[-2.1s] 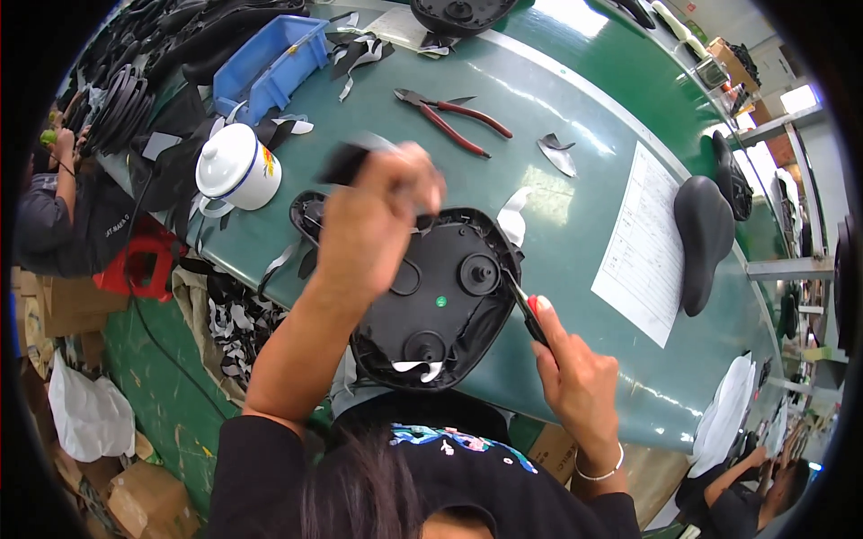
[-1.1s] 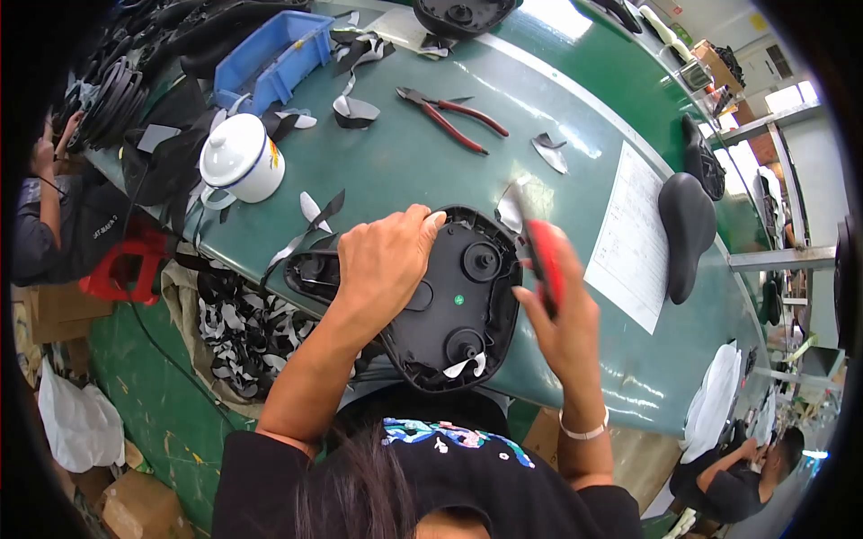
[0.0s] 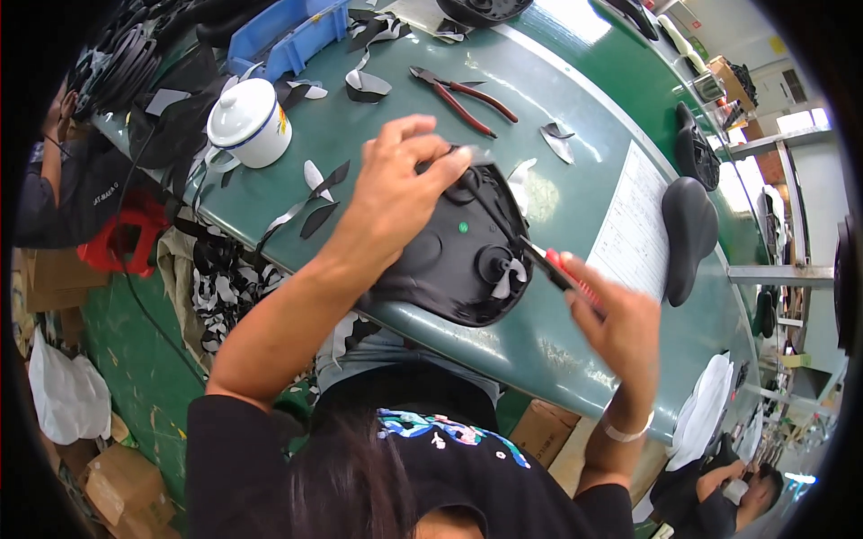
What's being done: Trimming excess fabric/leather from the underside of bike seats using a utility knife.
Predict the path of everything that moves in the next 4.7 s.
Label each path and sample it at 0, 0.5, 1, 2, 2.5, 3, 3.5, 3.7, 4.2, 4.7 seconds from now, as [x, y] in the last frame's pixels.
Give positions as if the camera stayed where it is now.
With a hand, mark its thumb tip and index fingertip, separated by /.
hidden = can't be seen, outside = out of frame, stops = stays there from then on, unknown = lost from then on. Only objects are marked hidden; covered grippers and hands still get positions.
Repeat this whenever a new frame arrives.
red utility knife: [561, 274] [546, 326] [545, 258] [517, 287] [636, 234] [657, 122] [602, 240] [564, 306] [552, 278] [572, 280]
black bike seat: [452, 249] [445, 305] [448, 233] [424, 231] [483, 22] outside outside outside hidden hidden
black bike seat: [696, 151] [696, 151] [696, 151] [696, 151] [696, 151] [661, 84] [603, 140] [521, 205] [450, 226] [418, 269]
black leather strip: [488, 199] [194, 155] hidden hidden hidden hidden hidden hidden hidden hidden
left hand: [457, 170]/[441, 174] [265, 53]/[280, 82] [425, 247]/[392, 191] [436, 281]/[397, 230] [486, 6]/[519, 26] [559, 256]/[559, 261] [522, 121]/[517, 120] [493, 139]/[485, 139] [478, 153]/[458, 155] [391, 196]/[386, 191]
right hand: [575, 298]/[570, 257] [561, 356]/[558, 309] [542, 301]/[555, 256] [483, 330]/[501, 298] [617, 246]/[629, 232] [650, 112]/[649, 116] [581, 240]/[583, 229] [550, 322]/[567, 285] [556, 311]/[547, 267] [524, 305]/[562, 259]

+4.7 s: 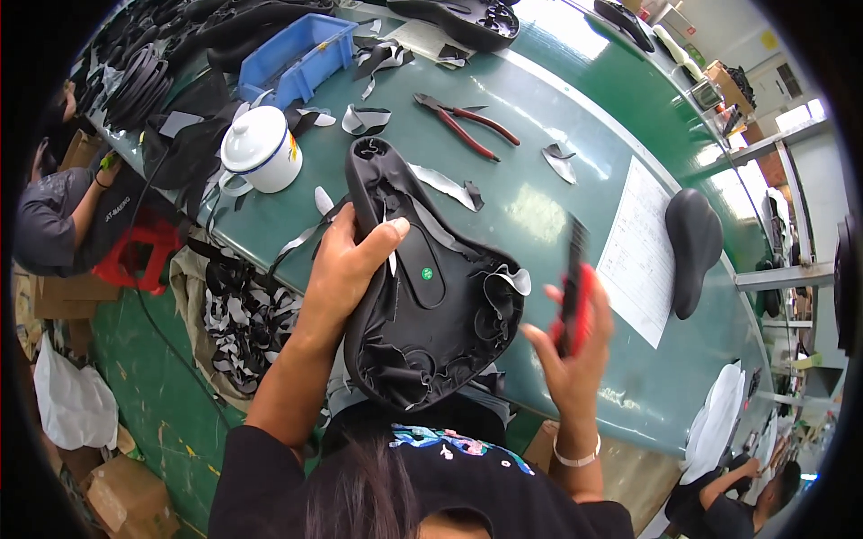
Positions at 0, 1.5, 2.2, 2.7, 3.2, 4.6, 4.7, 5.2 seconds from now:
red utility knife: [574, 296] [534, 314] [580, 344] [579, 284] [542, 389] [582, 258] [664, 187] [571, 184]
black bike seat: [425, 290] [450, 262] [450, 262] [494, 262] [470, 291] [499, 276] [610, 174] [567, 19]
black bike seat: [229, 27] [229, 27] [229, 27] [229, 27] [229, 27] [229, 27] [229, 27] [250, 22]
black leather strip: hidden [504, 179] [97, 210] hidden hidden hidden hidden hidden
left hand: [398, 220]/[394, 216] [491, 143]/[486, 155] [183, 115]/[179, 144] [476, 276]/[442, 207] [481, 349]/[429, 290] [437, 190]/[436, 199] [378, 81]/[385, 88] [277, 11]/[263, 16]
right hand: [529, 323]/[564, 276] [544, 341]/[555, 300] [591, 373]/[587, 332] [578, 328]/[590, 282] [553, 390]/[567, 357] [561, 265]/[564, 255] [659, 195]/[645, 195] [568, 175]/[562, 176]

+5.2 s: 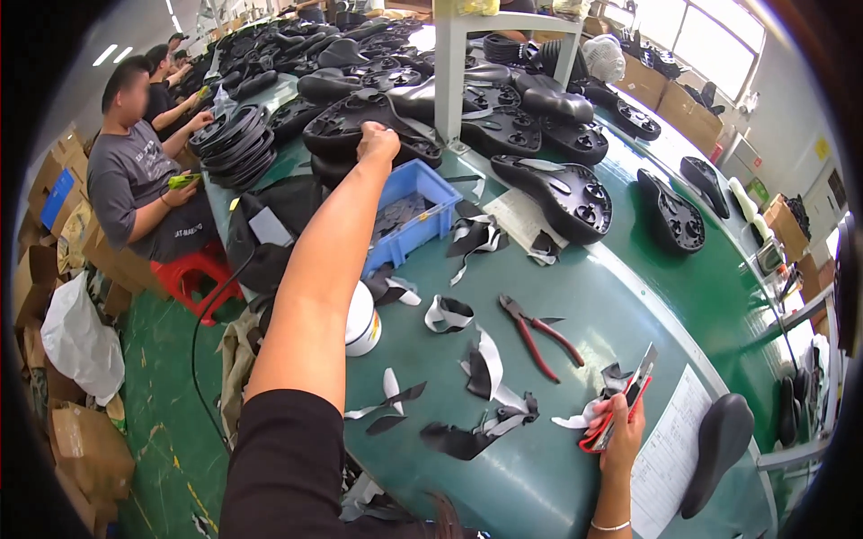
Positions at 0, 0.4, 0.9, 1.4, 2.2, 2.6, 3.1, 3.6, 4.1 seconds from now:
red utility knife: [623, 400] [634, 405] [601, 490] [578, 499] [587, 476] [585, 504] outside [556, 503] [545, 512]
black bike seat: [364, 128] [533, 150] [514, 490] [492, 475] [466, 495] [473, 505] [480, 517] [473, 492] [477, 497]
black leather strip: hidden hidden hidden hidden hidden hidden [519, 493] [543, 481] [567, 468]
left hand: [391, 130]/[378, 128] [497, 150]/[483, 118] [487, 418]/[474, 398] [531, 439]/[519, 421] [441, 449]/[427, 420] [519, 499]/[508, 494] [511, 470]/[483, 488] [553, 480]/[540, 468] [558, 488]/[550, 472]
right hand: [623, 394]/[618, 389] [635, 398]/[630, 392] [593, 496]/[605, 481] [572, 519]/[575, 493] [551, 497]/[592, 459] [560, 525]/[594, 488] outside [549, 530]/[565, 498] outside/[563, 507]

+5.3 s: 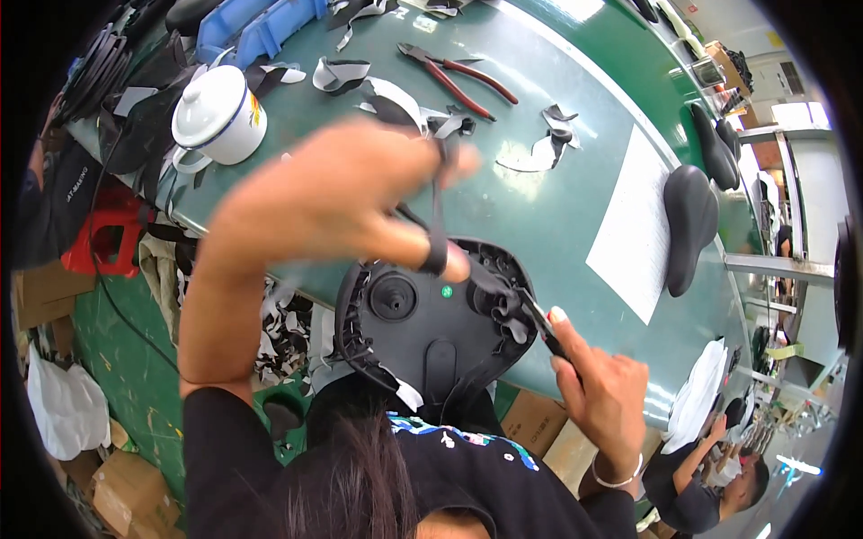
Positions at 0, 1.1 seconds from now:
red utility knife: [547, 331] [672, 280]
black bike seat: [434, 323] [515, 108]
left hand: [379, 237]/[370, 212] [463, 87]/[455, 105]
right hand: [558, 365]/[552, 315] [635, 289]/[640, 282]

